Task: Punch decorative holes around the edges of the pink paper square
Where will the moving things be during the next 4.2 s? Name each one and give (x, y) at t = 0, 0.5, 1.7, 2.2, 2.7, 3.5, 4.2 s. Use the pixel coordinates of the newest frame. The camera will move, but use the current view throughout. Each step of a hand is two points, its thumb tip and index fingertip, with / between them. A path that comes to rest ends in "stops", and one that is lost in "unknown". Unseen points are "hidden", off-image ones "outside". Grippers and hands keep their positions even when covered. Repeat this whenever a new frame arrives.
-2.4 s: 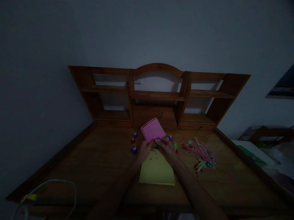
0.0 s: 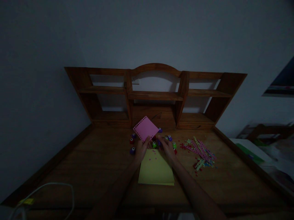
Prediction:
left hand: (150, 137)/(149, 144) (150, 137)/(149, 143) (150, 138)/(150, 143) (150, 138)/(150, 143) (149, 137)/(149, 139) (150, 137)/(149, 140) (152, 138)/(151, 137)

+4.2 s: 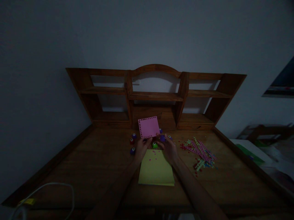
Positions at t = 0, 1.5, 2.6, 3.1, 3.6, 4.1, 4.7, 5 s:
pink paper square: (149, 127) (111, 129) (128, 123) (127, 123) (133, 124) (139, 125) (141, 127) (141, 127)
purple craft punch: (162, 139) (160, 140) (159, 145) hidden hidden hidden hidden hidden
purple craft punch: hidden (146, 144) (146, 144) (146, 144) (146, 144) (159, 136) stops
left hand: (152, 139)/(151, 138) (121, 133)/(124, 137) (134, 132)/(137, 138) (134, 132)/(137, 138) unknown
right hand: (166, 135)/(162, 135) (160, 139)/(160, 136) (159, 143)/(156, 143) (156, 142)/(155, 137) (146, 145)/(145, 141) (157, 137)/(158, 133) (160, 137)/(158, 134) (161, 136)/(159, 135)

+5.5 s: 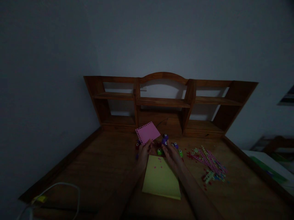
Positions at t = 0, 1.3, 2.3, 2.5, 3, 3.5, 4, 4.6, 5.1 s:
purple craft punch: (164, 142) (162, 144) (163, 144) (162, 144) (162, 146) stops
right hand: (167, 142)/(167, 142) (164, 146)/(164, 142) (162, 148)/(163, 143) (161, 147)/(162, 142) (159, 150)/(162, 144) (159, 149)/(161, 145) (159, 148)/(160, 146) (159, 148)/(159, 145) (159, 150)/(160, 143)

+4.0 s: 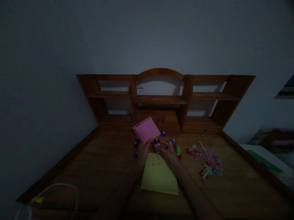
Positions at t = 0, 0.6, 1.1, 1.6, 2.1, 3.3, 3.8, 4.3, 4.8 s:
pink paper square: (147, 131) (151, 131) (150, 131) (152, 131) (153, 132) (156, 134) stops
left hand: (151, 140)/(151, 141) (153, 141)/(153, 141) (153, 140)/(153, 139) (154, 140)/(154, 142) (155, 141)/(156, 141) (157, 143)/(158, 141) stops
right hand: (156, 146)/(158, 143) (156, 146)/(157, 142) (156, 147)/(158, 141) (157, 146)/(158, 140) (160, 142)/(159, 144) (161, 142)/(160, 142) (161, 141)/(163, 147) (161, 142)/(162, 147) (161, 142)/(165, 150)

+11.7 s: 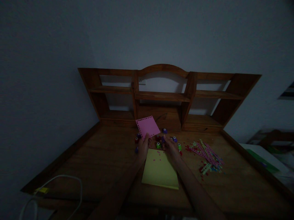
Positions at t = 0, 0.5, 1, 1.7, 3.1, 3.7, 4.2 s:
pink paper square: hidden (151, 127) (153, 127) (155, 130) (156, 132) (150, 129) (149, 129)
right hand: (165, 137)/(163, 139) (158, 143)/(160, 138) (158, 144)/(159, 139) (162, 139)/(162, 139) (162, 139)/(164, 144) (161, 138)/(160, 143) (166, 136)/(162, 144)

